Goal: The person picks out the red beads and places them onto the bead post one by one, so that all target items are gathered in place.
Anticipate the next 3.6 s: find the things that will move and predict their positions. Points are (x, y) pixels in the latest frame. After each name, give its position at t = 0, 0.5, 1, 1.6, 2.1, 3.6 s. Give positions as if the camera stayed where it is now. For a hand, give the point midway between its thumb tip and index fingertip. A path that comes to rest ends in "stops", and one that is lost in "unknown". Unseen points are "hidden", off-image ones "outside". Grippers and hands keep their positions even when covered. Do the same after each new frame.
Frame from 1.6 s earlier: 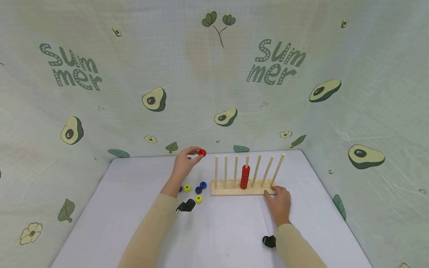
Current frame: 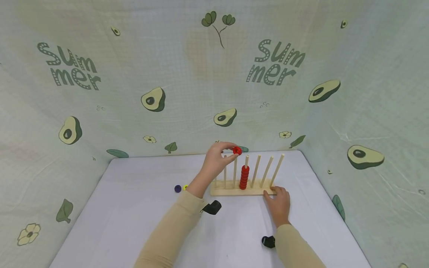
red bead: (237, 151) (242, 152) (245, 153) (247, 155) (246, 165) (246, 165)
left hand: (239, 152) (244, 153) (248, 154) stops

